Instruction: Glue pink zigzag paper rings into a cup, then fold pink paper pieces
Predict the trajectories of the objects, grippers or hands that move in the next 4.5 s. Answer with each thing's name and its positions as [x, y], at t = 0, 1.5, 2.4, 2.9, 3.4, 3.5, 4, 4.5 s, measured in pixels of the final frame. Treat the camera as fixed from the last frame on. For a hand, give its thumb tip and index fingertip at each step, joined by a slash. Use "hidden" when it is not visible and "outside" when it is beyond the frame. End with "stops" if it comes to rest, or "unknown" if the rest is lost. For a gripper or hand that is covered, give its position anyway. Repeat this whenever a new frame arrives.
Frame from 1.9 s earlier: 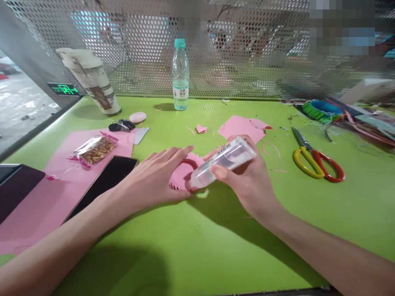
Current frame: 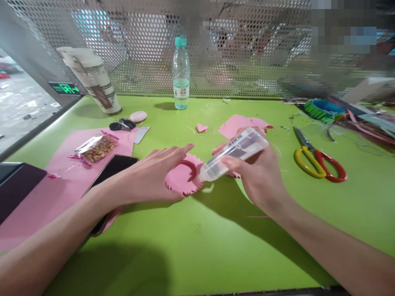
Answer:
clear glue bottle: [233, 155] [224, 160] [224, 160] [221, 168] [225, 166] [226, 165] [226, 161] [224, 162]
pink paper cup with zigzag rim: [184, 175] [183, 178] [183, 185] [182, 185] [181, 185] [180, 183] [182, 178] [183, 179]
left hand: [182, 191]/[192, 146] [186, 195]/[197, 149] [174, 206]/[198, 158] [175, 206]/[199, 157] [173, 201]/[199, 155] [173, 199]/[198, 154] [181, 201]/[198, 149] [181, 197]/[200, 150]
right hand: [218, 156]/[235, 141] [211, 165]/[227, 149] [216, 156]/[228, 147] [209, 174]/[223, 153] [210, 169]/[226, 153] [212, 169]/[227, 152] [214, 164]/[229, 148] [211, 164]/[226, 149]

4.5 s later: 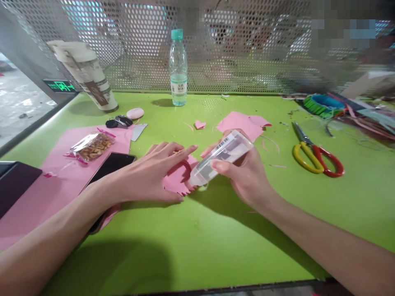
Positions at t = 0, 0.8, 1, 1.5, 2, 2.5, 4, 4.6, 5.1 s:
clear glue bottle: [221, 158] [222, 156] [220, 158] [218, 161] [218, 161] [223, 156] [214, 161] [219, 158] [214, 163]
pink paper cup with zigzag rim: [181, 176] [176, 179] [179, 180] [179, 181] [178, 181] [177, 179] [180, 188] [177, 186] [176, 189]
left hand: [179, 194]/[198, 147] [165, 200]/[196, 151] [174, 201]/[197, 152] [175, 198]/[198, 153] [173, 199]/[198, 152] [172, 202]/[196, 156] [175, 205]/[190, 183] [170, 200]/[199, 170] [172, 207]/[189, 182]
right hand: [208, 161]/[224, 145] [210, 158]/[225, 144] [209, 159]/[225, 147] [204, 165]/[219, 149] [205, 164]/[217, 148] [211, 156]/[224, 142] [202, 164]/[210, 155] [207, 161]/[218, 145] [202, 168]/[214, 150]

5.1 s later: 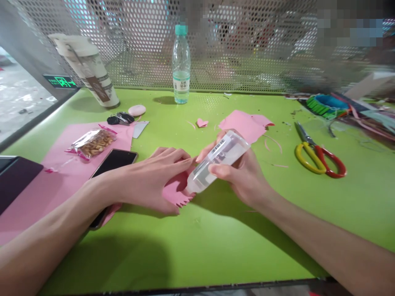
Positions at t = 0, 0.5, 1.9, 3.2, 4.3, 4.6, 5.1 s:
clear glue bottle: [218, 161] [222, 157] [226, 154] [219, 159] [223, 155] stops
left hand: [174, 205]/[191, 181] [168, 202]/[203, 164] [173, 203]/[201, 162] [173, 198]/[193, 177] [171, 197]/[201, 161] [179, 204]/[202, 158] [176, 196]/[203, 165]
right hand: [205, 167]/[218, 149] [209, 162]/[219, 146] [215, 157]/[230, 141] [206, 164]/[215, 150] [212, 158]/[222, 140] stops

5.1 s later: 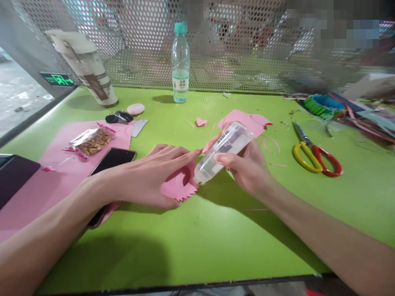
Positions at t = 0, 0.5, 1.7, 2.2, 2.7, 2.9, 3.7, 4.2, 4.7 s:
clear glue bottle: [223, 152] [220, 156] [223, 141] [223, 141] [218, 142] [215, 147] [220, 146] [220, 146] [229, 143]
pink paper cup with zigzag rim: [180, 180] [180, 180] [179, 179] [177, 179] [185, 183] [186, 183] [199, 187] stops
left hand: [174, 195]/[202, 163] [178, 198]/[198, 165] [169, 203]/[185, 135] [162, 201]/[183, 144] [170, 202]/[187, 146] [167, 195]/[184, 161] [184, 176]/[194, 149] [189, 209]/[196, 151] [188, 207]/[194, 148]
right hand: [212, 154]/[224, 139] [208, 160]/[218, 144] [240, 121]/[233, 129] [240, 121]/[235, 130] [233, 127]/[230, 132] [227, 131]/[226, 135] [212, 146]/[229, 130] [213, 151]/[229, 129] [218, 146]/[238, 126]

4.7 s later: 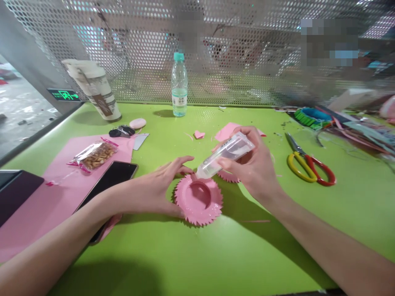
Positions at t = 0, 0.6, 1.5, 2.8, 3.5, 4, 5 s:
clear glue bottle: [225, 155] [226, 156] [230, 146] [148, 136] stops
flat pink zigzag paper ring: [228, 172] [228, 172] [228, 172] [227, 164] [223, 167] [246, 128] [194, 199]
left hand: [188, 220]/[193, 160] [190, 220]/[192, 160] [191, 203]/[190, 155] [156, 137]/[149, 131] [133, 127]/[105, 90] [150, 140]/[133, 108] [160, 151]/[150, 115]
right hand: [215, 160]/[232, 141] [214, 160]/[232, 144] [235, 135]/[239, 133] [230, 181]/[225, 159] [227, 189]/[214, 149] [244, 122]/[242, 115] [203, 229]/[185, 177]

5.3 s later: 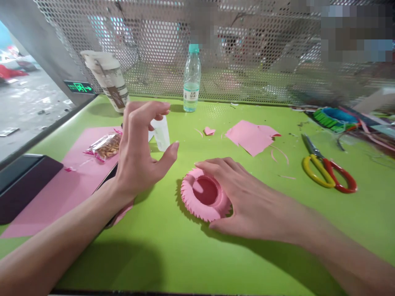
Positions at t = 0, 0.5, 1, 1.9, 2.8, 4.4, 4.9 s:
flat pink zigzag paper ring: [204, 194] [204, 194] [204, 194] [204, 194] [205, 201] [209, 203] [209, 203]
left hand: [175, 146]/[172, 110] [187, 157]/[196, 156] [195, 172]/[195, 170] [198, 205]/[198, 182] [210, 224]/[208, 164] unknown
right hand: [212, 220]/[196, 172] [212, 220]/[196, 174] [209, 227]/[195, 170] [209, 235]/[199, 170] [206, 221]/[207, 166] [218, 217]/[208, 179] [216, 217]/[209, 180]

